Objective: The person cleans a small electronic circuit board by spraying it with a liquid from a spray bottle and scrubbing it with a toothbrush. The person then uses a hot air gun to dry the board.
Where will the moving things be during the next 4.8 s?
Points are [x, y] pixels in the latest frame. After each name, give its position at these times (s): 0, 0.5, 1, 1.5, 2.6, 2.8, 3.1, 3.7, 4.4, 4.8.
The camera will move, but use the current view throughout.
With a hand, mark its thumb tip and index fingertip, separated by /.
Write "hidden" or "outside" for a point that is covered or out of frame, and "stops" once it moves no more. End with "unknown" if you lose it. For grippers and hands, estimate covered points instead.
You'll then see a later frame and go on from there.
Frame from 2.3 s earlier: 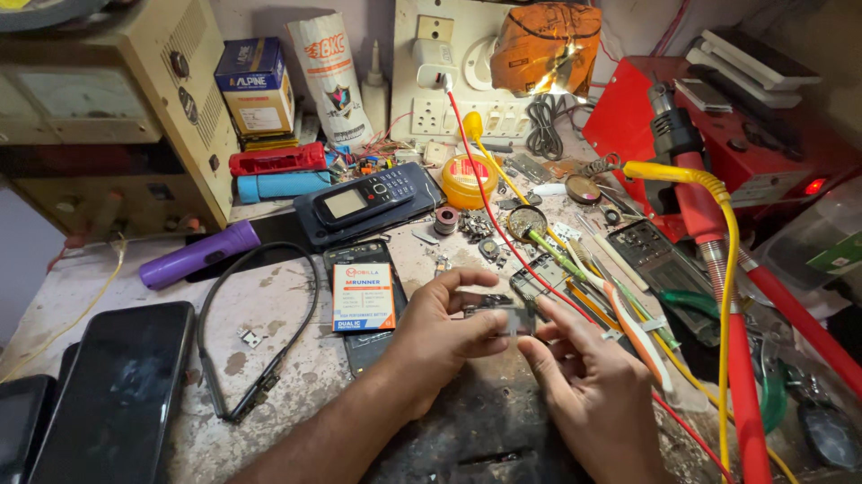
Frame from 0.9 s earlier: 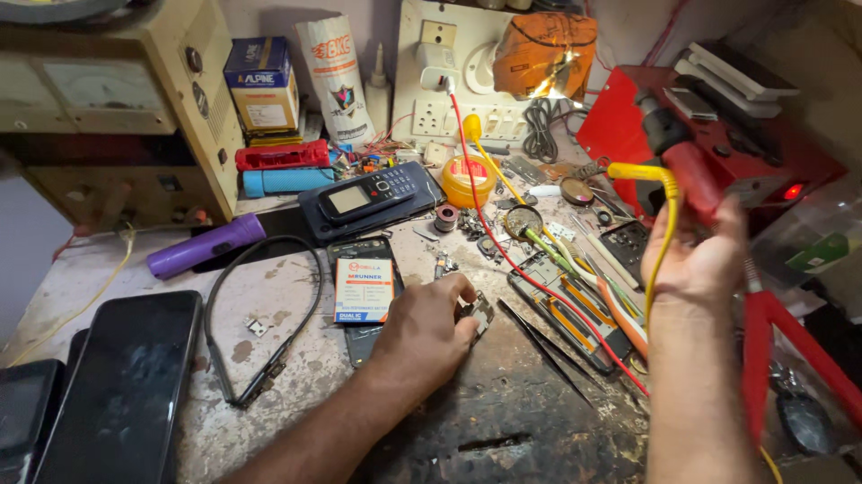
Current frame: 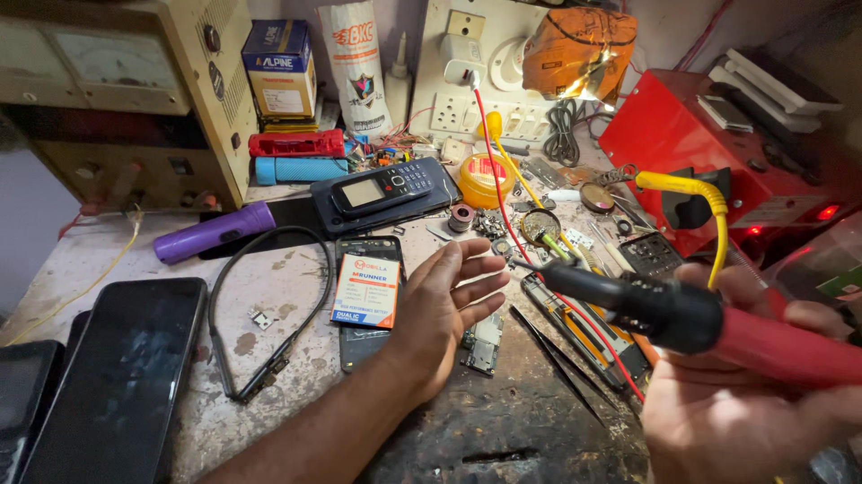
red hot air gun with black nozzle: [748, 339] [664, 310] [666, 239] [674, 247] [682, 247] [680, 247] [681, 253] [680, 237] [638, 214] [620, 213]
left hand: [450, 244]/[488, 247] [462, 255]/[503, 256] [465, 249]/[511, 262] [479, 258]/[481, 261] [452, 235]/[495, 245] [490, 261]/[498, 261] [468, 249]/[492, 253] [486, 345]/[473, 248] [485, 389]/[467, 298] [479, 384]/[469, 296]
right hand: [840, 406]/[771, 337] [708, 331]/[731, 273] [741, 214]/[732, 158] [741, 277]/[731, 207] [654, 242]/[804, 218] [650, 244]/[800, 219] [655, 248]/[801, 221] [643, 231]/[768, 199] [613, 219]/[701, 180] [589, 225]/[703, 186]

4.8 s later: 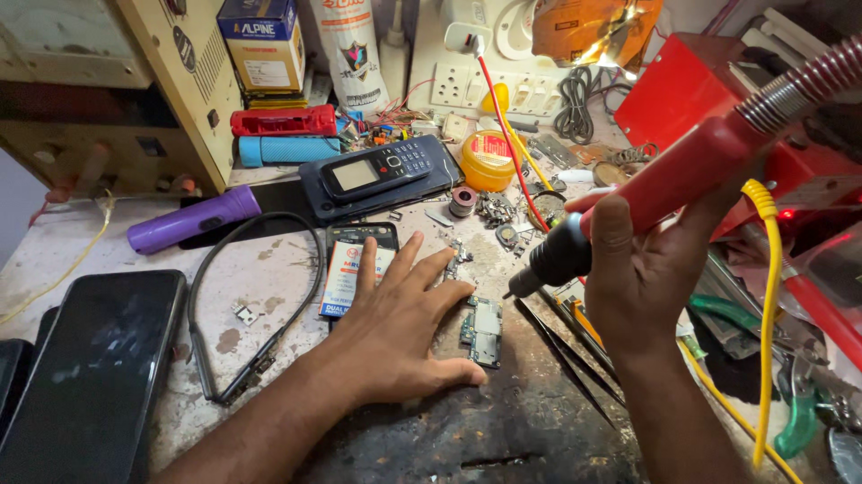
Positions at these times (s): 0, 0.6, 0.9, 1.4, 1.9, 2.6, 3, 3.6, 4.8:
red hot air gun with black nozzle: [644, 194] [640, 202] [639, 201] [643, 199] [636, 201] [604, 198] [632, 197] [603, 208] [593, 224]
left hand: [481, 385]/[471, 286] [479, 382]/[467, 287] [474, 382]/[468, 286] [474, 379]/[467, 284] [475, 381]/[470, 286] [476, 386]/[441, 253] [475, 383]/[444, 254] [473, 389]/[462, 290] [464, 401]/[463, 296]
right hand: [610, 208]/[747, 161] [611, 206]/[742, 165] [609, 201]/[735, 161] [616, 205]/[746, 165] [601, 201]/[730, 166] [561, 203]/[690, 158] [597, 202]/[721, 160] [564, 214]/[678, 164] [553, 234]/[664, 172]

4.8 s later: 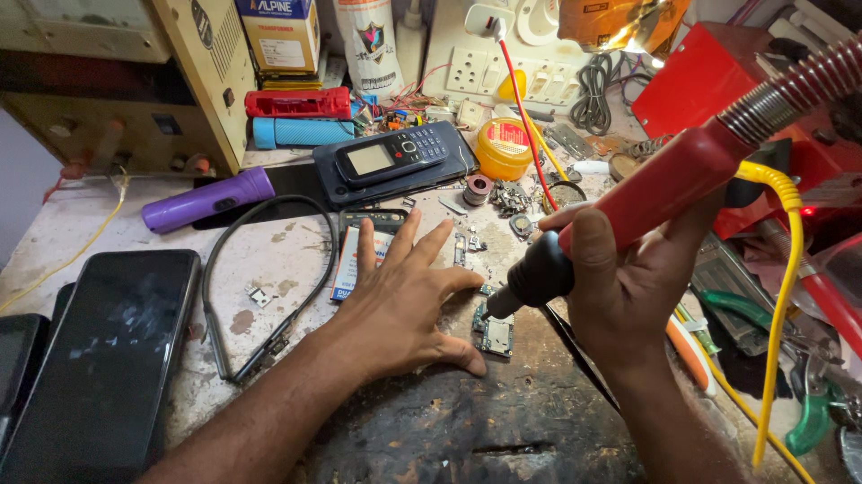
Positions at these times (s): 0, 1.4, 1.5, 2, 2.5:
red hot air gun with black nozzle: [628, 210] [634, 223] [639, 221] [636, 220] [647, 219]
right hand: [586, 218]/[706, 156] [589, 228]/[679, 163] [597, 228]/[691, 161] [590, 227]/[683, 155] [601, 227]/[693, 156]

